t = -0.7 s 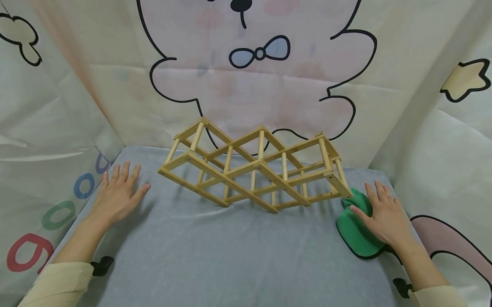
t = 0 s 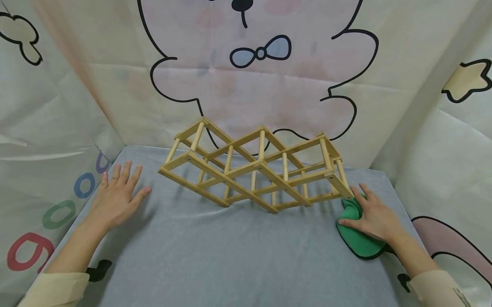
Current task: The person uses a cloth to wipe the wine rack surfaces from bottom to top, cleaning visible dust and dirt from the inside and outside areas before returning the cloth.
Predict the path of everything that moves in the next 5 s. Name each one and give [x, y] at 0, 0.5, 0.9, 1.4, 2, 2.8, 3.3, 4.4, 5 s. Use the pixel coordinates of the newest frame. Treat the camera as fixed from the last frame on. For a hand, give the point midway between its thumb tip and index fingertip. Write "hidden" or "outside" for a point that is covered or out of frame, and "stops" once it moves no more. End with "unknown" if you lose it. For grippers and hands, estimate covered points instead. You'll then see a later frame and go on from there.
green cloth with black trim: [361, 228] [360, 229] [361, 228] [366, 227] [377, 229] [363, 223] [337, 223] [307, 222] [302, 221]
left hand: [146, 177] [150, 181] [155, 180] [163, 175] [168, 172] stops
right hand: [350, 204] [345, 211] [348, 210] [356, 206] [375, 209] [346, 226] [319, 229] [286, 229] [279, 226]

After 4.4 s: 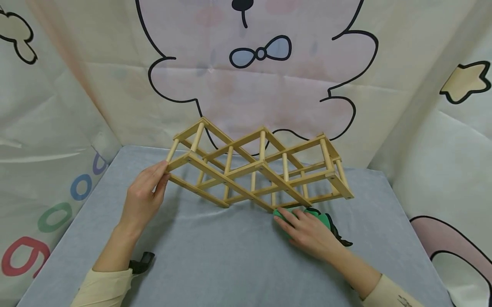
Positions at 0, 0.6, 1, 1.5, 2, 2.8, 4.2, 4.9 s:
green cloth with black trim: [307, 223] [303, 221] [300, 222] [286, 216] [275, 213] [263, 213] [223, 205] [233, 204]
right hand: [286, 230] [279, 226] [276, 224] [260, 215] [251, 210] [239, 209] [196, 204] [208, 198]

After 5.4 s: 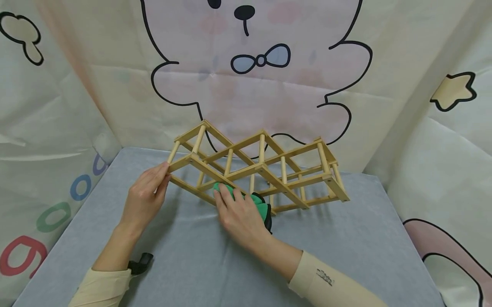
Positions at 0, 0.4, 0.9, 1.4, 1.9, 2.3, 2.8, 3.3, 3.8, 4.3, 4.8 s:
green cloth with black trim: [244, 205] [249, 205] [264, 216] [274, 223] [288, 213] [297, 215] [304, 215] [312, 223] [325, 233] [335, 233] [347, 232]
right hand: [219, 198] [225, 198] [243, 208] [253, 212] [267, 206] [277, 205] [284, 206] [293, 213] [308, 216] [323, 214] [335, 214]

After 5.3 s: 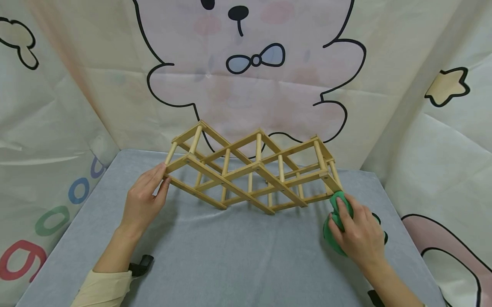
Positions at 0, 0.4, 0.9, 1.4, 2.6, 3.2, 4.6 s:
green cloth with black trim: [348, 223] [339, 215] [330, 207] [321, 208] [292, 208] [275, 200] [248, 198]
right hand: [339, 208] [332, 199] [322, 191] [311, 192] [275, 197] [260, 187] [227, 190]

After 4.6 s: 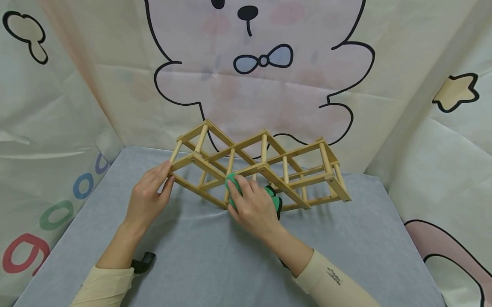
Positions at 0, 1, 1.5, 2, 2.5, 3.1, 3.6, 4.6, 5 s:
green cloth with black trim: [252, 199] [218, 184] [228, 189] [244, 199] [253, 201] [269, 198] [279, 200] [299, 213] [310, 214]
right hand: [232, 189] [197, 172] [207, 179] [224, 190] [234, 192] [253, 184] [265, 185] [284, 201] [294, 202]

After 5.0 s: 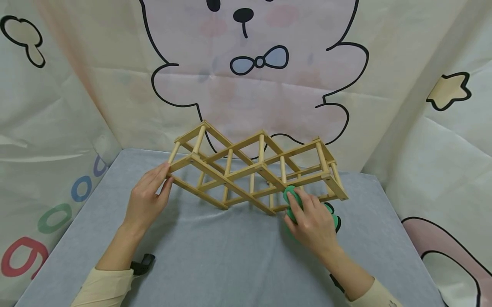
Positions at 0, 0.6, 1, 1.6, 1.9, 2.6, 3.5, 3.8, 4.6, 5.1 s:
green cloth with black trim: [307, 213] [327, 210] [336, 212] [365, 179] [360, 167] [352, 166] [362, 171] [357, 167] [357, 140] [324, 134]
right hand: [292, 201] [314, 194] [326, 195] [362, 162] [351, 151] [331, 157] [339, 163] [335, 159] [331, 129] [299, 122]

